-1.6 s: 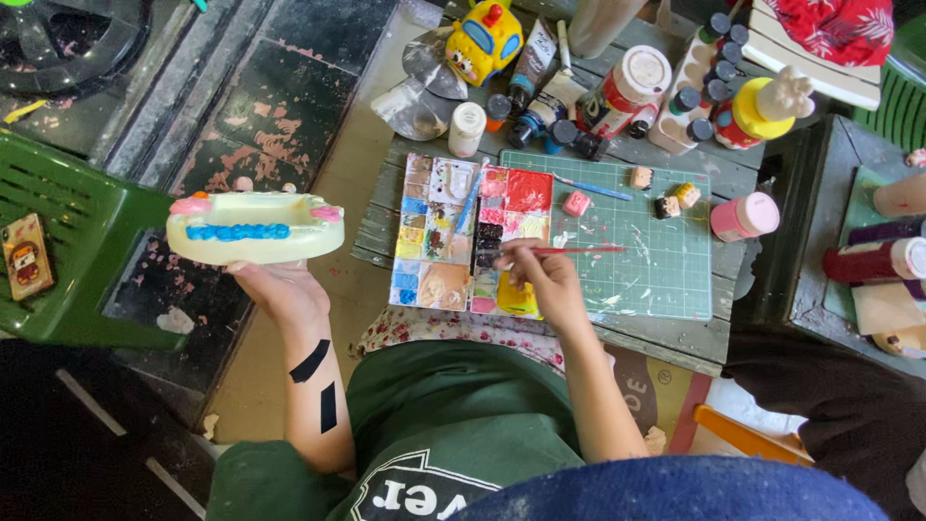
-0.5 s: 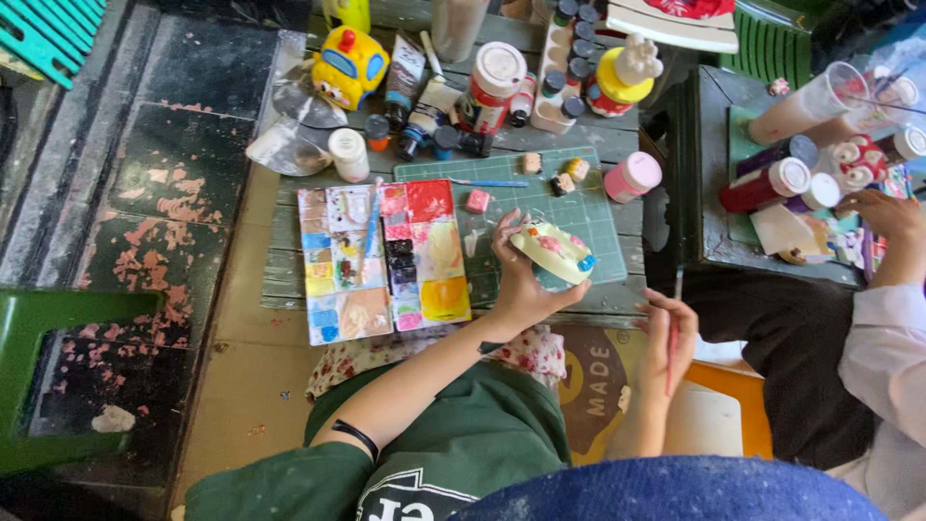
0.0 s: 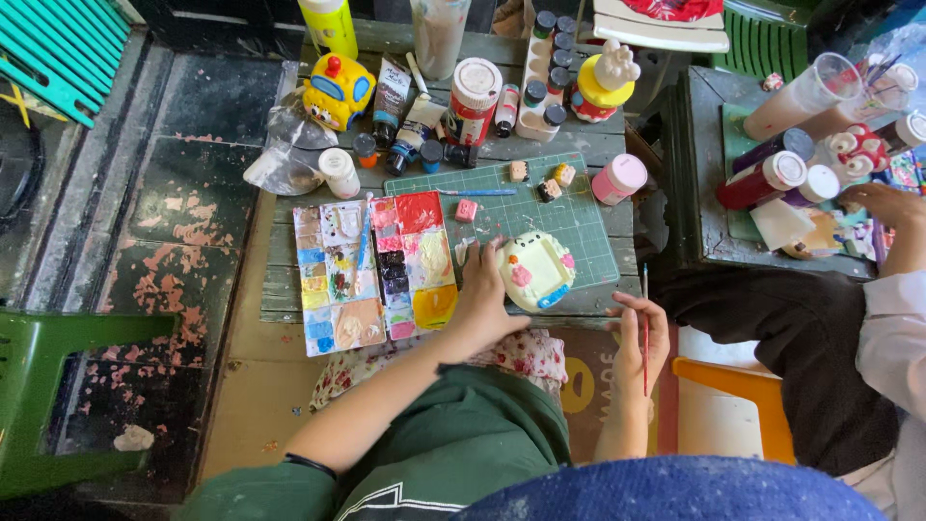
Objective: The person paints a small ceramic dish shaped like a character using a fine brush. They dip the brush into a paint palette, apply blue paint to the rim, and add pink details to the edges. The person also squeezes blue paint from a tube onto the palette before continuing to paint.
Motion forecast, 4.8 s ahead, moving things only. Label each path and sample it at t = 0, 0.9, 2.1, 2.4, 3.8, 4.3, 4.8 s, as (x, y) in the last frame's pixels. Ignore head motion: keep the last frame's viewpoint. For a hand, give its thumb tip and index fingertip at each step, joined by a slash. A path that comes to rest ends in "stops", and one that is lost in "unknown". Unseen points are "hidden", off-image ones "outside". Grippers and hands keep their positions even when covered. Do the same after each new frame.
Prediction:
fine red paintbrush: (645, 329) (644, 328) (417, 328) (407, 320) (622, 230) (645, 256) (364, 276)
blue paint tube: (417, 129) (423, 115) (314, 304) (285, 310) (271, 297) (282, 299) (336, 281)
black tube cap: (396, 162) hidden (375, 313) (359, 316) (576, 220) stops
left hand: (530, 317)/(498, 236) (410, 121)/(407, 114) (333, 302)/(343, 289) (292, 293)/(313, 293) (271, 279)/(293, 289) (289, 282)/(306, 299) (325, 280)/(338, 270)
right hand: (630, 310)/(629, 301) (625, 308)/(628, 300) (388, 332)/(399, 326) (380, 338)/(382, 275) (581, 224)/(614, 229) (616, 229)/(638, 245) (324, 276)/(320, 255)

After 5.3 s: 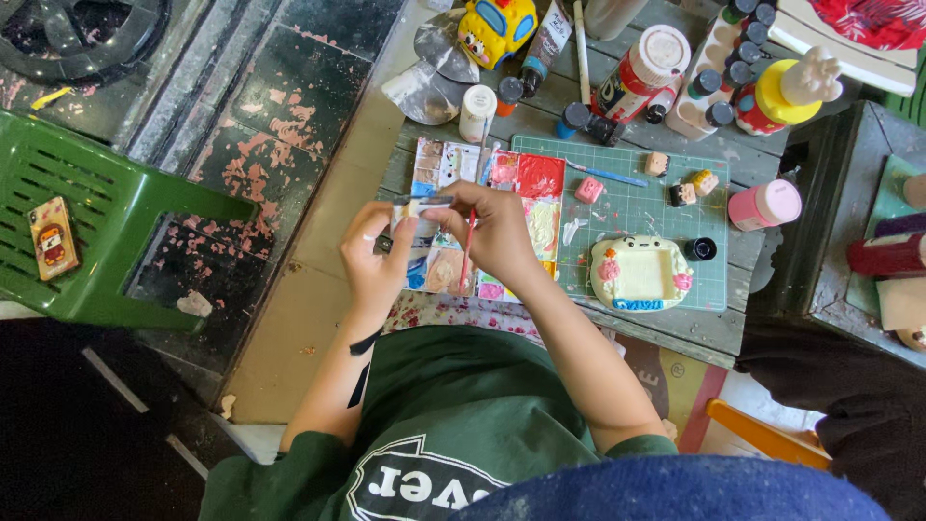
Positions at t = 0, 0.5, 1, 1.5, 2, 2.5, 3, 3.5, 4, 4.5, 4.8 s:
fine red paintbrush: (472, 221) (471, 220) (467, 231) (446, 242) (448, 243) (447, 251) (446, 248) (446, 238) (440, 249) (456, 250) (455, 248)
blue paint tube: (420, 216) (421, 224) (418, 231) (403, 241) (411, 233) (413, 231) (411, 230) (418, 241) (410, 251) (430, 270) (430, 270)
left hand: (411, 217)/(400, 218) (416, 221)/(403, 219) (408, 232)/(387, 231) (394, 240)/(371, 247) (406, 235)/(380, 243) (408, 239)/(384, 243) (405, 246)/(386, 250) (414, 268)/(391, 252) (406, 270)/(388, 255) (404, 271)/(407, 253) (402, 268)/(404, 253)
right hand: (428, 215)/(432, 205) (429, 213)/(435, 207) (424, 223)/(434, 219) (411, 243)/(425, 235) (418, 242)/(426, 230) (420, 247)/(420, 232) (426, 254)/(427, 239) (430, 249)/(423, 233) (428, 265)/(419, 239) (454, 262)/(427, 246) (443, 263)/(426, 247)

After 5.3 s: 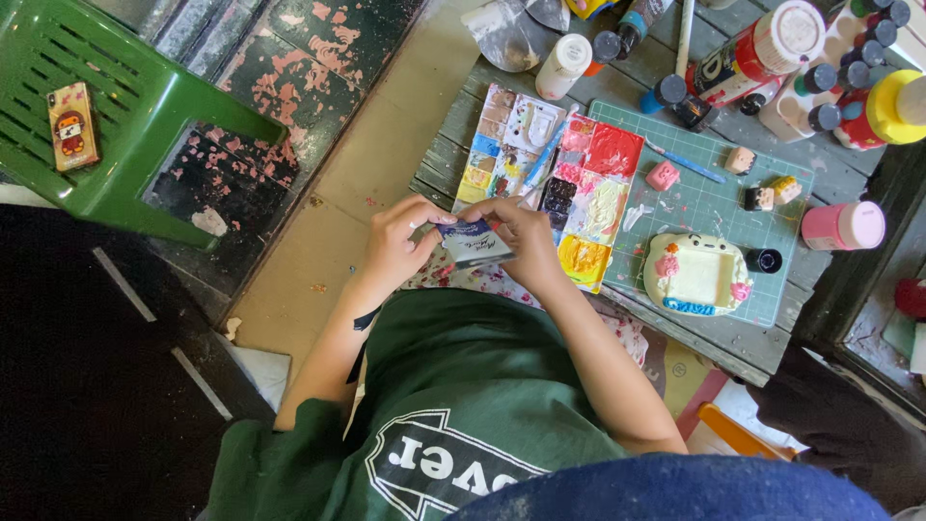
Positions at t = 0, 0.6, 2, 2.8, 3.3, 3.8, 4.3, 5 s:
fine red paintbrush: (502, 221) (509, 201) (542, 239) (500, 225) (480, 221) (475, 227) stops
blue paint tube: (472, 240) (467, 230) (471, 234) (468, 251) (451, 257) (450, 264) stops
left hand: (443, 231)/(447, 219) (438, 232)/(446, 218) (439, 231)/(441, 217) (434, 242)/(447, 226) (420, 241)/(436, 229) (419, 245)/(434, 236) stops
right hand: (483, 245)/(472, 217) (471, 253)/(467, 216) (508, 254)/(510, 228) (479, 239)/(481, 228) (469, 239)/(465, 230) (468, 243)/(466, 234) stops

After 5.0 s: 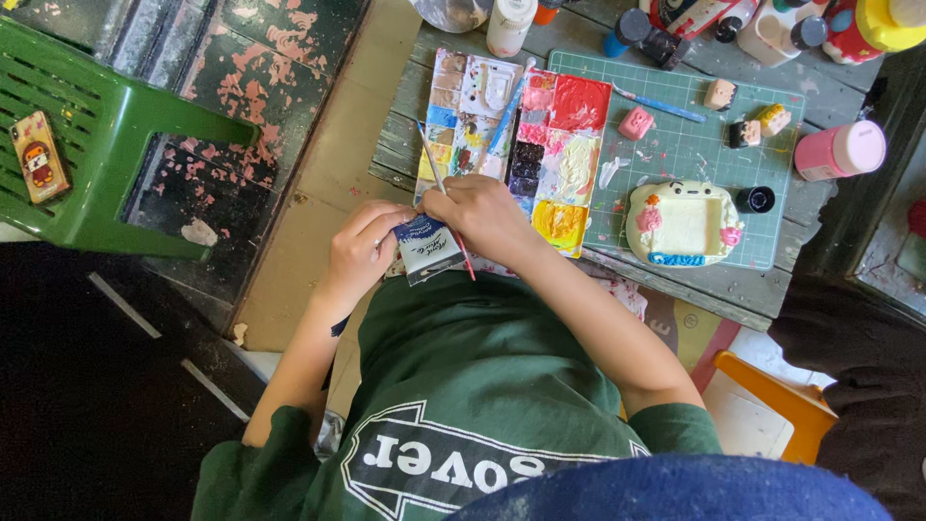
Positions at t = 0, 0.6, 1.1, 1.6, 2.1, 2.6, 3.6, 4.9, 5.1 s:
fine red paintbrush: (446, 200) (450, 195) (822, 233) (837, 229) (640, 255) (645, 261) (570, 278) (648, 258) (717, 283)
blue paint tube: (425, 245) (420, 228) (385, 155) (474, 146) (491, 155) (490, 232) (472, 203) (552, 47) outside
black tube cap: (755, 200) (755, 200) (755, 200) (787, 199) (572, 236) (579, 237) (551, 239) (604, 120) (607, 90)
left hand: (394, 226)/(407, 214) (386, 220)/(400, 205) (419, 223)/(416, 192) (490, 210)/(496, 182) (533, 234)/(528, 196) (558, 236)/(558, 213) (530, 225)/(527, 211) (628, 91)/(623, 73) outside
right hand: (438, 218)/(438, 210) (436, 209)/(431, 196) (758, 210)/(808, 228) (763, 205)/(821, 216) (556, 253)/(626, 249) (562, 248)/(623, 257) (533, 262)/(578, 261) (653, 221)/(633, 221) (742, 270)/(700, 256)

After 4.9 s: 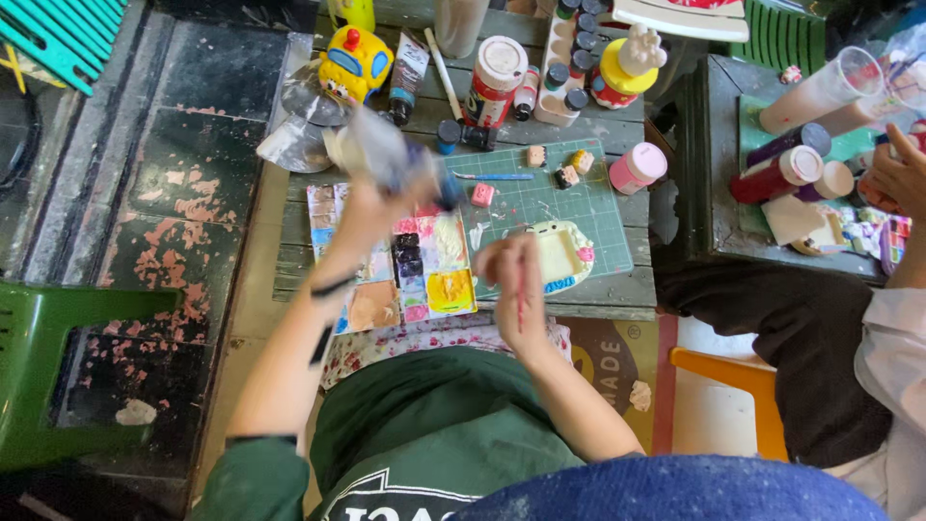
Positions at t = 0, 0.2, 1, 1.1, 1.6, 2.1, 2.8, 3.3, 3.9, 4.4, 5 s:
fine red paintbrush: (521, 282) (575, 283) (404, 309) (396, 309) (403, 307) (396, 306) (391, 313) (392, 306) (388, 312) (392, 309) (395, 304)
blue paint tube: (388, 155) (377, 52) (415, 79) stops
black tube cap: (447, 192) (443, 171) (428, 97) stops
left hand: (441, 170)/(438, 159) (419, 77)/(403, 71) (286, 271)/(279, 270) (295, 279)/(286, 277) (315, 279)/(315, 279) (326, 277)/(324, 280) stops
right hand: (511, 253)/(500, 258) (586, 267)/(555, 267) (388, 314)/(386, 307) (378, 314)/(377, 307) (385, 309)/(384, 305) (380, 310)/(380, 304) (374, 315)/(376, 309) (373, 311)/(375, 305) stops

